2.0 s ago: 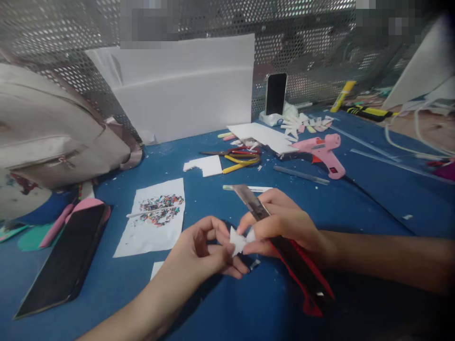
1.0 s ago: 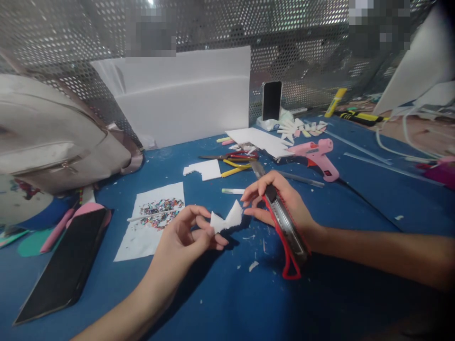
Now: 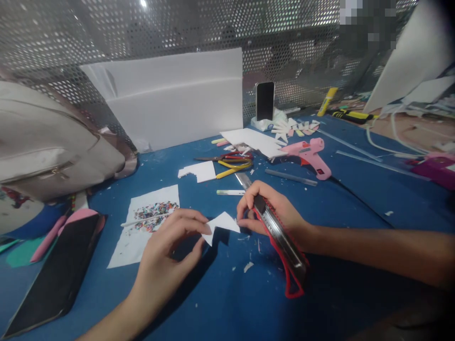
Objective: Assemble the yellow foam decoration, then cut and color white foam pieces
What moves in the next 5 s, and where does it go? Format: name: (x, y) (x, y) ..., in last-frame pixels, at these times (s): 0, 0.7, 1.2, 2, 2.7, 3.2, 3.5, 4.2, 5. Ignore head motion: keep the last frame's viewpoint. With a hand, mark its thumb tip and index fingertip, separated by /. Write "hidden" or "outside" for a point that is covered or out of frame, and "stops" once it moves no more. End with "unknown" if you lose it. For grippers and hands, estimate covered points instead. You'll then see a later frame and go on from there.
red utility knife: (276, 235) (295, 223) (283, 248) (284, 257) (289, 266) (295, 255) (306, 242) (309, 210) (301, 218)
small notched white foam piece: (221, 224) (220, 240) (220, 232) (220, 234) (220, 235) (220, 235) (212, 242) (216, 247) (210, 242)
left hand: (199, 237)/(208, 238) (213, 274)/(225, 262) (203, 267)/(225, 246) (207, 272)/(224, 248) (205, 272)/(225, 248) (205, 269)/(225, 249) (206, 260)/(204, 239) (199, 253)/(209, 237) (231, 243)/(231, 240)
right hand: (239, 226)/(250, 208) (246, 227)/(245, 215) (251, 247)/(241, 240) (260, 252)/(253, 258) (257, 260)/(263, 263) (271, 253)/(267, 257) (261, 241)/(252, 237) (257, 214)/(259, 224) (258, 228)/(253, 232)

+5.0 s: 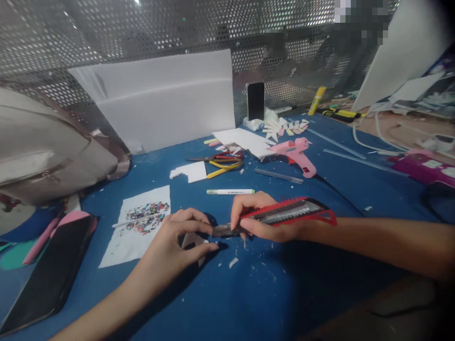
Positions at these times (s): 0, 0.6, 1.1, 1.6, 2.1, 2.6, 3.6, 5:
red utility knife: (279, 215) (287, 189) (282, 182) (281, 183) (280, 183) stops
left hand: (216, 240)/(216, 237) (228, 238)/(229, 239) (216, 246)/(218, 253) (217, 249)/(221, 246) (216, 252)/(219, 265) (217, 259)/(223, 270) (239, 258)/(240, 267) (227, 269)/(228, 285)
right hand: (240, 226)/(235, 229) (252, 182)/(246, 193) (252, 173)/(247, 186) (250, 176)/(246, 189) (249, 177)/(247, 189) (248, 178)/(245, 191) (247, 179)/(245, 192) (245, 181)/(244, 194)

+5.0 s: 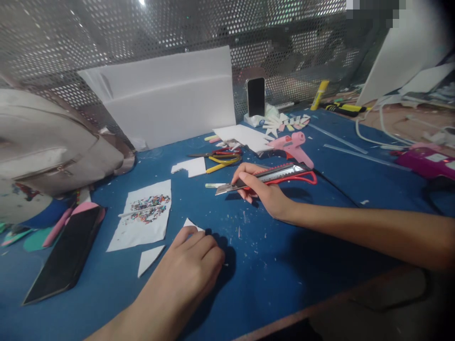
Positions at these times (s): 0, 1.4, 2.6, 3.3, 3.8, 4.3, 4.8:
red utility knife: (269, 177) (248, 231) stops
large stepped white foam sheet: (243, 136) (243, 136) (238, 132) (243, 108) (265, 82) (255, 86) (177, 118)
left hand: (220, 254)/(220, 269) (129, 260)/(135, 264) (157, 252)/(164, 258) (159, 240)/(166, 246) (234, 136)/(232, 129) (219, 124)/(215, 119) (111, 164)/(116, 162)
right hand: (238, 173)/(237, 185) (245, 156)/(247, 146) (247, 150)/(249, 145) (256, 111)/(260, 115) (298, 94)/(288, 100) (287, 90)/(277, 96) (192, 109)/(192, 103)

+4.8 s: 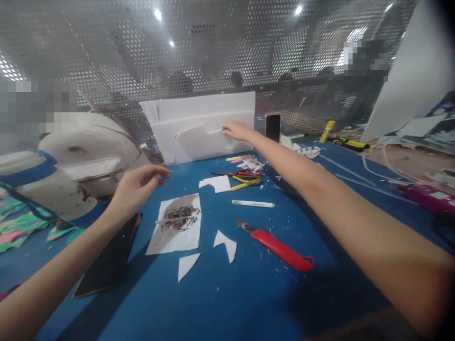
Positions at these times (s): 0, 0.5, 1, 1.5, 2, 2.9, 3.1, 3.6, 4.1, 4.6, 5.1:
red utility knife: (276, 246) (276, 246) (272, 242) (259, 213) (249, 211) (314, 194) (313, 222) (298, 276) (292, 288) (288, 281) (287, 280)
triangular white foam piece: (187, 264) (187, 264) (187, 264) (189, 266) (202, 264) (235, 242) (212, 243) (206, 244) stops
left hand: (169, 177)/(168, 174) (179, 217)/(186, 215) (187, 273)/(188, 247) (184, 271)/(189, 258) (193, 268)/(203, 258) (230, 246)/(235, 235) (213, 251)/(217, 235) (249, 190)/(249, 188) (268, 185)/(268, 177) (267, 186)/(267, 178) (265, 188)/(264, 180)
right hand: (223, 136)/(223, 130) (233, 138)/(227, 137) (285, 261)/(280, 241) (263, 223)/(253, 217) (247, 212)/(234, 204) (286, 189)/(286, 187) (280, 218)/(280, 214) (294, 280)/(286, 281) (295, 298)/(290, 301) (292, 293)/(286, 294) (291, 292)/(286, 291)

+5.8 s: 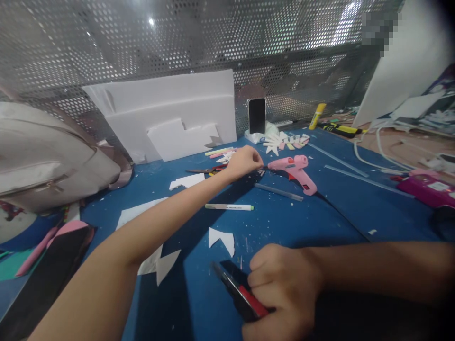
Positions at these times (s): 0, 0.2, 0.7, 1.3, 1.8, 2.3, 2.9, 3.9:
red utility knife: (255, 306) (254, 304) (253, 305) (253, 304) (253, 304) (253, 303) (242, 270) (301, 261)
small notched white foam piece: (222, 239) (222, 239) (222, 239) (222, 239) (222, 239) (222, 239) (214, 229) (230, 205)
white foam piece with jagged curved edge: (189, 181) (189, 181) (189, 181) (189, 181) (189, 181) (189, 181) (193, 185) (211, 303)
left hand: (265, 167)/(262, 161) (265, 168)/(261, 162) (264, 172)/(261, 166) (266, 173)/(264, 167) (238, 149)/(236, 143) (216, 156)/(215, 151) (192, 190)/(194, 177) (187, 315)/(219, 276)
right hand: (256, 327)/(244, 331) (254, 327)/(242, 329) (254, 329)/(243, 328) (251, 326)/(239, 334) (252, 319)/(239, 331) (254, 319)/(239, 330) (231, 268)/(218, 257) (263, 243)/(247, 226)

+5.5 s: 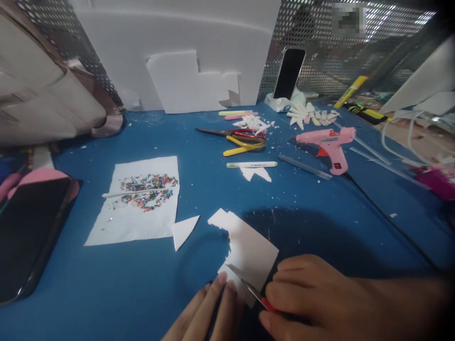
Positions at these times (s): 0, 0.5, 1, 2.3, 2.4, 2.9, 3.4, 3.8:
red utility knife: (274, 308) (296, 332) (331, 340) (346, 304) (342, 305) (324, 305) (378, 301) (441, 297)
white foam piece with jagged curved edge: hidden hidden (258, 254) (247, 230) (247, 231) (250, 233) (254, 234) (254, 234)
right hand: (275, 315)/(266, 326) outside outside (299, 277)/(282, 283) (298, 279)/(281, 283) (304, 290)/(310, 315) unknown

